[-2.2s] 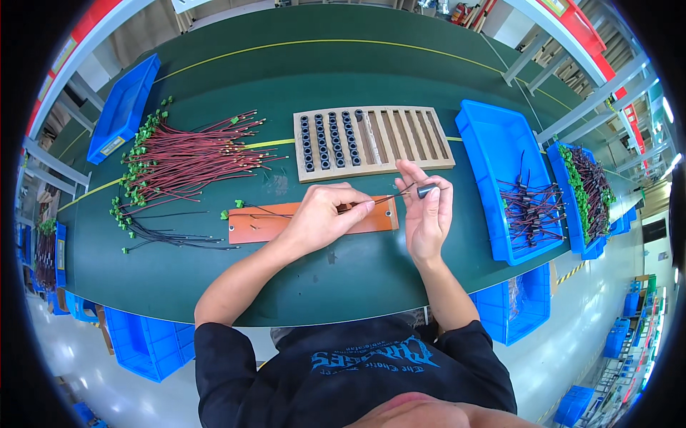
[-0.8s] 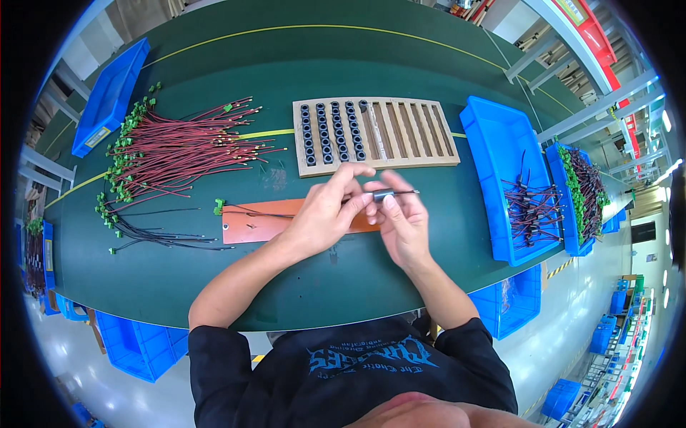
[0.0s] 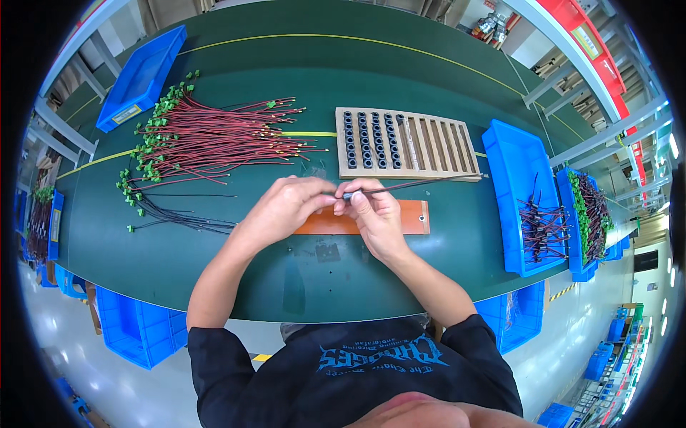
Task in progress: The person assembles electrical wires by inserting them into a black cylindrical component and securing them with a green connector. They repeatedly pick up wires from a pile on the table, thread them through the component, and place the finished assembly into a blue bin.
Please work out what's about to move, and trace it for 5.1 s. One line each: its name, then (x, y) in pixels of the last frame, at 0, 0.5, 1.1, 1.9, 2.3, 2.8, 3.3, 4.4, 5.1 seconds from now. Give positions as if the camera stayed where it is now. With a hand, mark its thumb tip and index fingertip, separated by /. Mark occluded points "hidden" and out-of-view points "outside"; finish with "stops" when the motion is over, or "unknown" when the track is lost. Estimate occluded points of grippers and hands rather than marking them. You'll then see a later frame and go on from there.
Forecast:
black cylindrical ferrite core: (352, 196) (339, 209) (335, 212) (340, 205) (339, 205) (339, 206) (338, 209) (323, 202) (329, 218)
red and black wire pair with green connectors: (381, 189) (373, 206) (355, 210) (363, 205) (364, 204) (365, 204) (364, 208) (316, 194) (313, 204)
left hand: (327, 202)/(330, 195) (271, 216)/(277, 193) (268, 208)/(274, 201) (276, 212)/(283, 199) (276, 222)/(277, 210) (273, 218)/(276, 211) (280, 218)/(280, 212) (287, 188)/(302, 168) (329, 175)/(332, 164)
right hand: (358, 197)/(350, 186) (339, 210)/(331, 199) (335, 212)/(329, 204) (339, 204)/(333, 197) (339, 204)/(333, 198) (338, 205)/(333, 199) (334, 208)/(333, 203) (316, 210)/(319, 207) (330, 221)/(331, 209)

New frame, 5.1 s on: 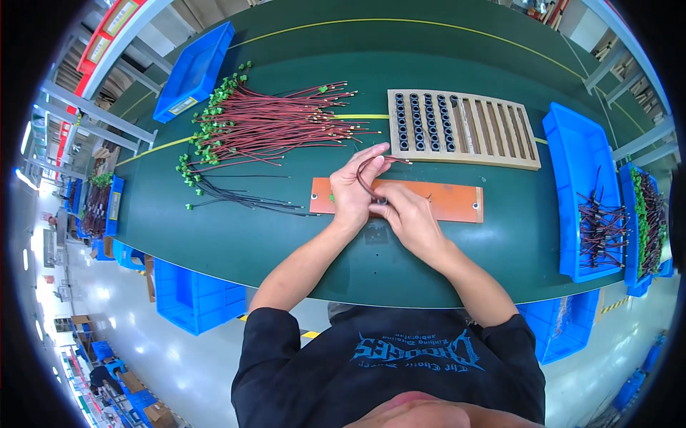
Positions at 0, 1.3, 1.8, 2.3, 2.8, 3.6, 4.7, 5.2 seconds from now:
black cylindrical ferrite core: (379, 200) (427, 185) (423, 185) (425, 184) (423, 188) (420, 186) (418, 190) (416, 192)
red and black wire pair with green connectors: (364, 185) (410, 184) (411, 188) (415, 191) (416, 191) (421, 195) (416, 185) (409, 195)
left hand: (380, 157)/(384, 146) (402, 188)/(396, 182) (406, 191)/(399, 189) (406, 190)/(403, 190) (408, 194)/(405, 191) (411, 197)/(406, 196) (411, 197)/(402, 194) (408, 203)/(405, 198)
right hand: (380, 203)/(382, 191) (431, 180)/(438, 179) (432, 180)/(437, 180) (430, 187)/(439, 180) (431, 191)/(437, 183) (433, 187)/(435, 180) (444, 186)/(441, 182) (442, 187)/(440, 185)

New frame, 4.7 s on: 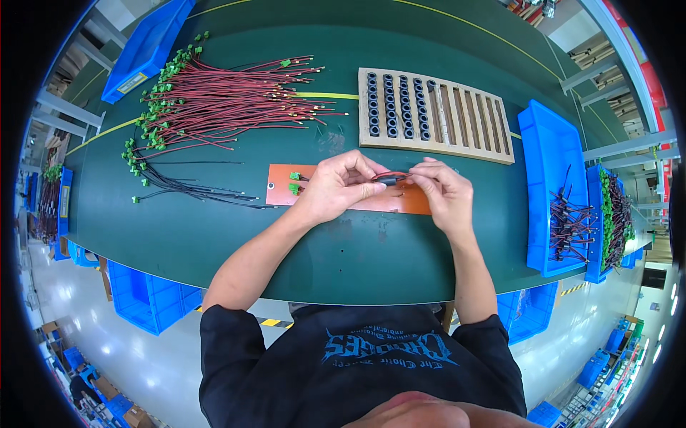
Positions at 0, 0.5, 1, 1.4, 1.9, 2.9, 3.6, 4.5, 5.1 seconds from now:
black cylindrical ferrite core: (388, 180) (386, 182) (399, 188) (401, 187) (397, 191) (374, 197) (372, 194) (382, 195) (379, 195)
red and black wire pair with green connectors: (386, 174) (377, 184) (399, 180) (399, 182) (395, 185) (388, 194) (385, 192) (395, 194) (370, 193)
left hand: (379, 188)/(370, 184) (375, 193)/(373, 188) (398, 181)/(403, 182) (393, 185)/(398, 184) (391, 192)/(397, 182) (373, 204)/(386, 186) (375, 201)/(376, 190) (383, 203)/(386, 185) (416, 202)/(415, 197)
right hand: (416, 177)/(413, 173) (414, 178)/(411, 175) (412, 184)/(411, 184) (412, 181)/(410, 183) (407, 183)/(407, 184) (425, 191)/(434, 198) (423, 194)/(429, 196) (427, 197)/(438, 202) (433, 195)/(441, 203)

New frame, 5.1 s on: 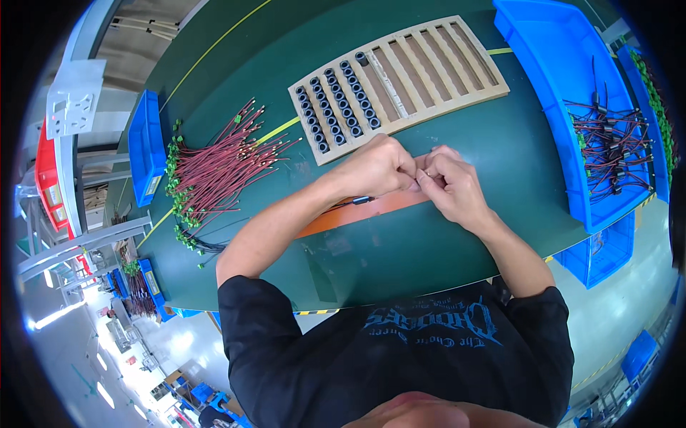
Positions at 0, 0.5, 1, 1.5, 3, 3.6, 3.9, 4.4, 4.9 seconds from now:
black cylindrical ferrite core: (361, 200) (361, 196) (361, 198) (368, 195) (343, 203) (340, 207) (340, 209) (346, 211) (360, 197)
red and black wire pair with green connectors: (352, 202) (370, 192) (371, 192) (356, 199) (345, 202) (326, 210) (334, 211) (349, 208) (355, 201)
left hand: (407, 189)/(406, 183) (407, 182)/(401, 184) (403, 174)/(401, 179) (287, 212)/(286, 197) (346, 212)/(346, 194) (349, 218)/(343, 200) (353, 217)/(343, 198) (354, 224)/(348, 199) (358, 209)/(344, 174)
right hand: (419, 177)/(432, 181) (417, 170)/(426, 171) (410, 166)/(423, 169) (417, 165)/(430, 168) (371, 196)/(376, 188) (348, 209)/(354, 192) (346, 221)/(349, 200) (355, 216)/(353, 205) (367, 195)/(366, 184)

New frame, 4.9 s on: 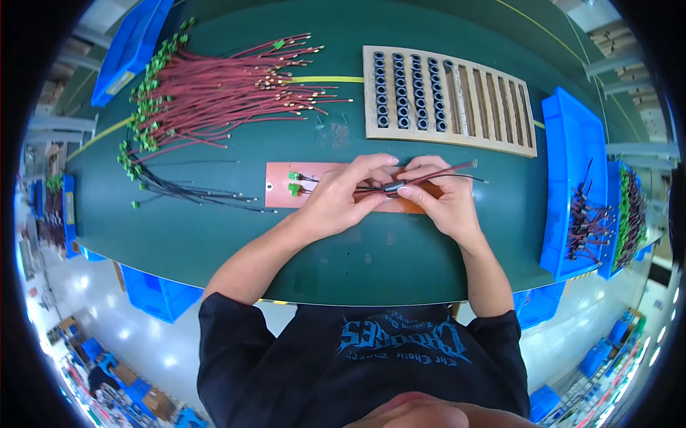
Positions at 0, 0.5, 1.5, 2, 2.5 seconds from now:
red and black wire pair with green connectors: (386, 189) (398, 188) (407, 190) (404, 185) (408, 188)
left hand: (383, 200)/(391, 159) (398, 202)/(402, 165) (384, 201)/(386, 195) (393, 194)/(405, 177) (402, 199)/(403, 181)
right hand: (402, 188)/(404, 177) (414, 180)/(414, 177) (435, 186)/(434, 187) (444, 177)/(433, 177) (455, 172)/(437, 185)

